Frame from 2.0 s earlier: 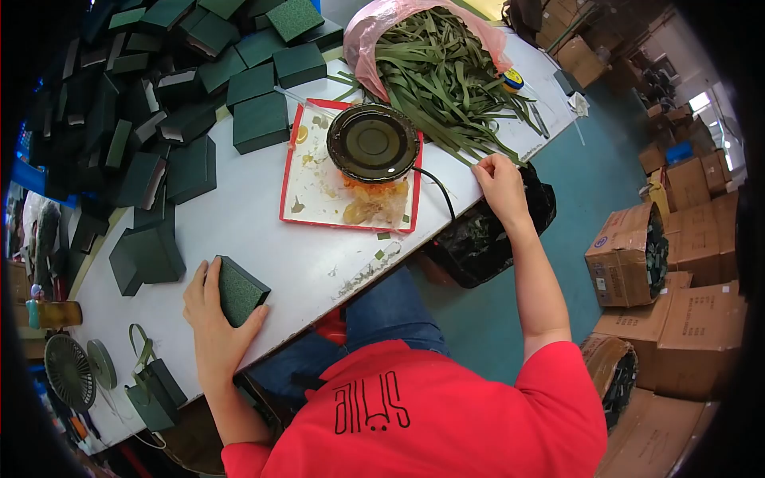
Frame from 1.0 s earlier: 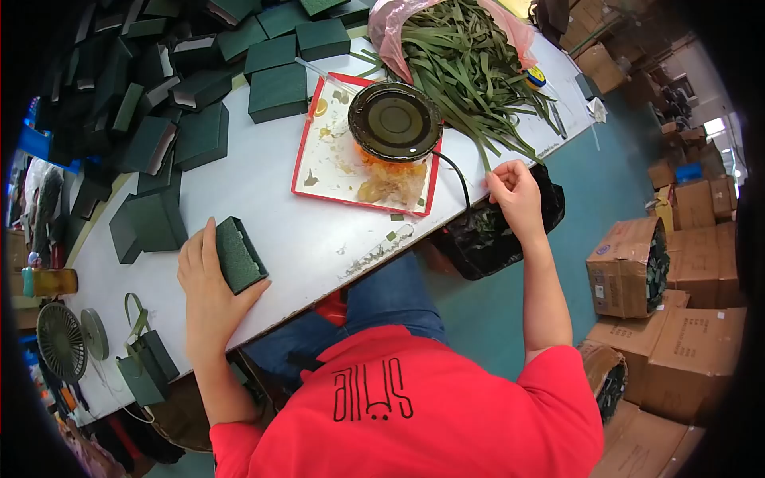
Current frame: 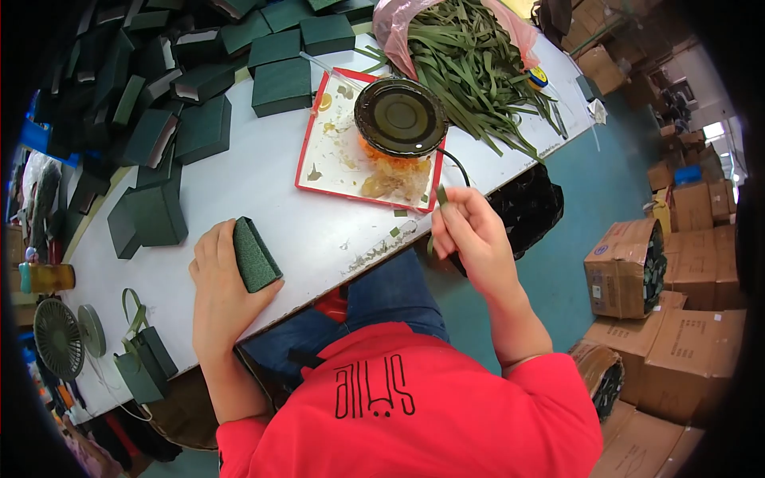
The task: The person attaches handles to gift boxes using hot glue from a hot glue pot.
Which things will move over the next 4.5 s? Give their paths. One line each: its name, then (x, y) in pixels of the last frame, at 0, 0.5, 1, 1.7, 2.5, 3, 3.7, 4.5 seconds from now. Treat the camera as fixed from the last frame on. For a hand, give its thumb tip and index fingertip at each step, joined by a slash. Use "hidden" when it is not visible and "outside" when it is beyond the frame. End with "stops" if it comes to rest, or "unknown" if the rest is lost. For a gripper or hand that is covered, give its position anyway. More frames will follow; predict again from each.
dark green gift box: (256, 255) hidden hidden (278, 267) (293, 272) (290, 276) (285, 289) (309, 290)
green ribbon handle: (441, 201) (437, 200) (441, 219) (339, 277) hidden hidden hidden (387, 265)
right hand: (449, 211)/(438, 207) (432, 158)/(428, 166) (429, 151)/(429, 165) (344, 278)/(353, 284) (324, 292)/(332, 295) (328, 281)/(337, 279) (376, 299)/(373, 313) (463, 206)/(445, 193)

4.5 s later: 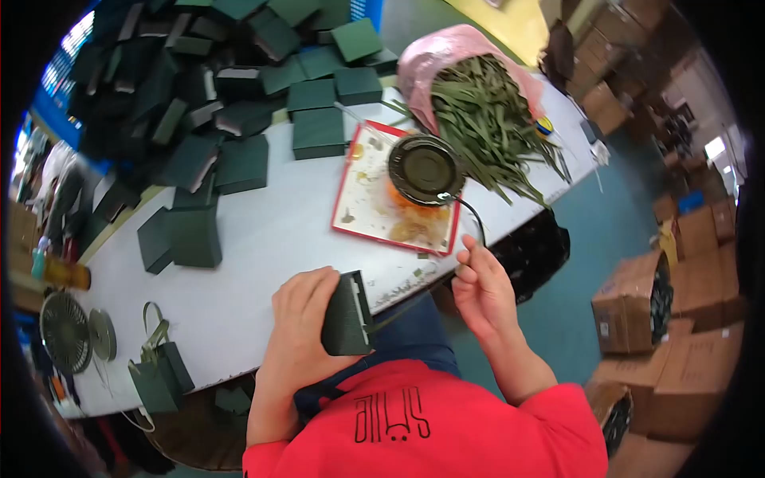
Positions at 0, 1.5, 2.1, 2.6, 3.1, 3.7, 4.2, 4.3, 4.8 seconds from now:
dark green gift box: (348, 315) (328, 296) (298, 294) stops
green ribbon handle: (412, 299) (417, 263) (407, 273) (418, 258) (402, 250) (407, 267) (408, 273) stops
metal thread snips: (563, 165) (563, 165) (563, 165) (563, 165) (573, 164) (458, 269) (450, 273) stops
left hand: (362, 346)/(337, 276) (340, 326)/(315, 261) (423, 276)/(421, 238) (414, 265)/(416, 260) (418, 247)/(416, 239) (429, 258)/(434, 251) (429, 266)/(431, 262) (433, 267)/(434, 262) (435, 268)/(437, 264)
right hand: (479, 249)/(464, 237) (462, 219)/(458, 220) (437, 262)/(433, 255) (553, 178)/(546, 180) (572, 168)/(574, 172) (457, 278)/(458, 273) (462, 275)/(438, 277) (462, 274)/(439, 281) (459, 274)/(439, 288)

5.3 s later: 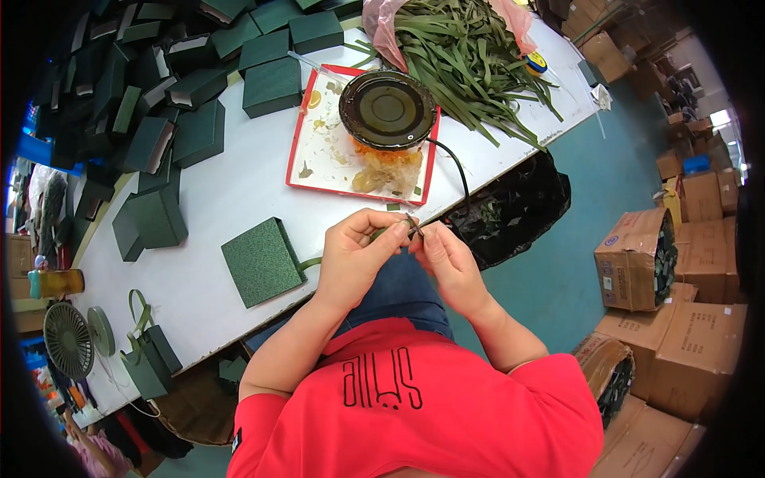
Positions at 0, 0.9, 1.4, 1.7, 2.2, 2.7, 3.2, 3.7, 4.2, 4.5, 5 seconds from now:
dark green gift box: (263, 262) (263, 262) (263, 262) (263, 262) (263, 262) (273, 257) (293, 270) (314, 273) (316, 271) (318, 271) (306, 271)
green ribbon handle: (374, 234) (349, 234) (330, 235) (326, 240) (319, 233) (343, 239) (377, 237) (386, 233) (386, 230) (387, 231) (365, 284)
metal thread snips: (416, 228) (563, 101) stops
left hand: (401, 227)/(405, 221) (327, 212)/(330, 197) (336, 243)/(342, 224) (328, 249)/(332, 228) (326, 249)/(323, 217) (288, 295)/(249, 223) (313, 311)/(273, 227) (330, 315)/(299, 228) (330, 313)/(304, 226) (332, 315)/(305, 226) (319, 309)/(294, 223)
right hand: (430, 233)/(414, 251) (561, 101)/(572, 104) (352, 257)/(345, 210) (329, 255)/(327, 235) (323, 247)/(322, 225) (382, 202)/(377, 200) (435, 175)/(427, 168) (430, 146)/(425, 154) (421, 141)/(419, 153) (420, 141)/(419, 154) (371, 235)/(379, 237)

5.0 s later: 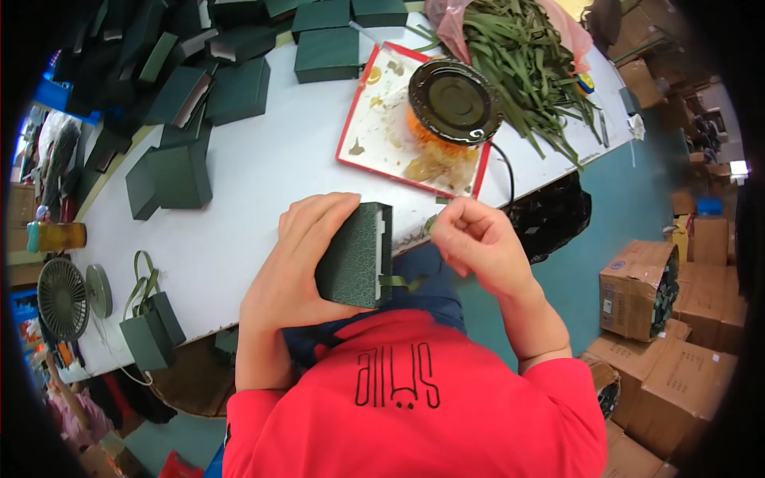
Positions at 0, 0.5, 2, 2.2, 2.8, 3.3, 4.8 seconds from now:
dark green gift box: (356, 256) (361, 266) (287, 228) (255, 241) (240, 227) (274, 232) (297, 230)
green ribbon handle: (421, 278) (417, 280) (360, 182) (299, 160) (211, 216) (280, 225) (294, 238)
green ribbon handle: hidden hidden hidden (538, 143) (570, 169) (521, 187) (470, 197)
left hand: (362, 297)/(355, 203) (364, 305)/(367, 209) (304, 262)/(271, 187) (264, 248)/(238, 196) (234, 248)/(218, 263) (301, 275)/(292, 207) (318, 268)/(298, 190)
right hand: (436, 228)/(440, 231) (396, 237)/(408, 244) (511, 175)/(508, 168) (546, 149)/(551, 149) (570, 171)/(578, 180) (520, 192)/(514, 182) (486, 157)/(488, 176)

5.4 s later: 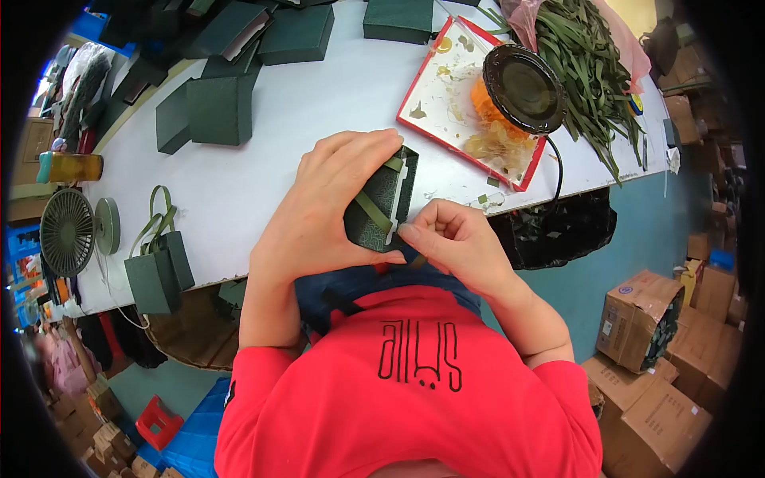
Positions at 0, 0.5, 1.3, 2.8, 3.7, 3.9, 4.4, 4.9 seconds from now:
dark green gift box: (382, 201) (386, 206) (391, 211) (360, 202) (412, 213) (423, 215) (412, 212) (414, 227)
green ribbon handle: (372, 210) (378, 214) (388, 224) (340, 209) (397, 222) (409, 225) (397, 222) (399, 235)
green ribbon handle: (418, 259) (411, 257) hidden (470, 210) (482, 200) (480, 202) (464, 233) (448, 268)
left hand: (391, 249)/(398, 144) (390, 250)/(404, 150) (394, 246)/(413, 161) (383, 253)/(364, 150) unknown
right hand: (407, 230)/(416, 241) (400, 234)/(411, 243) (402, 229)/(411, 246) (541, 195)/(518, 176) (550, 138)/(532, 148) (547, 134)/(533, 148) (533, 168)/(522, 183) (446, 203)/(451, 225)

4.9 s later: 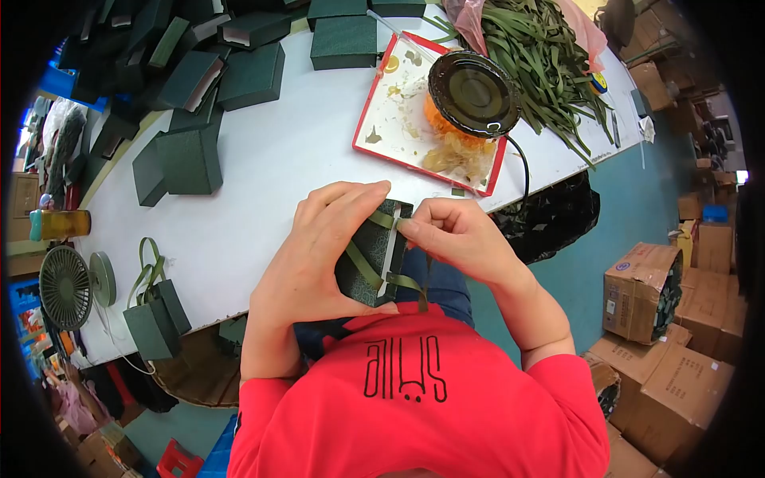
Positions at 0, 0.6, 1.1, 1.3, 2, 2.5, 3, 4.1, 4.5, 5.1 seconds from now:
dark green gift box: (374, 253) (377, 253) (379, 266) (335, 260) (155, 274) (165, 348) hidden hidden hidden hidden
green ribbon handle: (361, 263) (371, 263) (345, 265) (334, 266) hidden hidden hidden hidden hidden hidden
green ribbon handle: (416, 287) (419, 273) (406, 274) (359, 243) (172, 226) (157, 298) hidden hidden hidden hidden
dark green gift box with handles: (151, 330) (151, 330) (151, 330) (151, 330) (151, 330) (146, 373) hidden hidden hidden hidden
dark green gift box with handles: (174, 306) (174, 306) (174, 306) (174, 306) (163, 337) (158, 357) hidden hidden hidden hidden
dark green gift box: (191, 161) (191, 161) (191, 161) (191, 161) (191, 161) (191, 161) (191, 161) (265, 191) (270, 185) (274, 186)
left hand: (390, 304)/(386, 191) (383, 293)/(394, 201) (388, 302)/(393, 206) (355, 300)/(327, 203) (187, 278)/(136, 251) (183, 348)/(148, 334) (166, 250)/(135, 231) (287, 221)/(266, 183) (296, 206)/(266, 170) (294, 206)/(260, 172)
right hand: (403, 225)/(413, 244) (404, 220)/(409, 240) (408, 222)/(412, 240) (413, 208)/(399, 201) (408, 210)/(409, 211) (407, 213)/(405, 214) (417, 224)/(406, 220) (599, 179)/(586, 181) (606, 171)/(592, 177) (419, 9)/(428, 11)

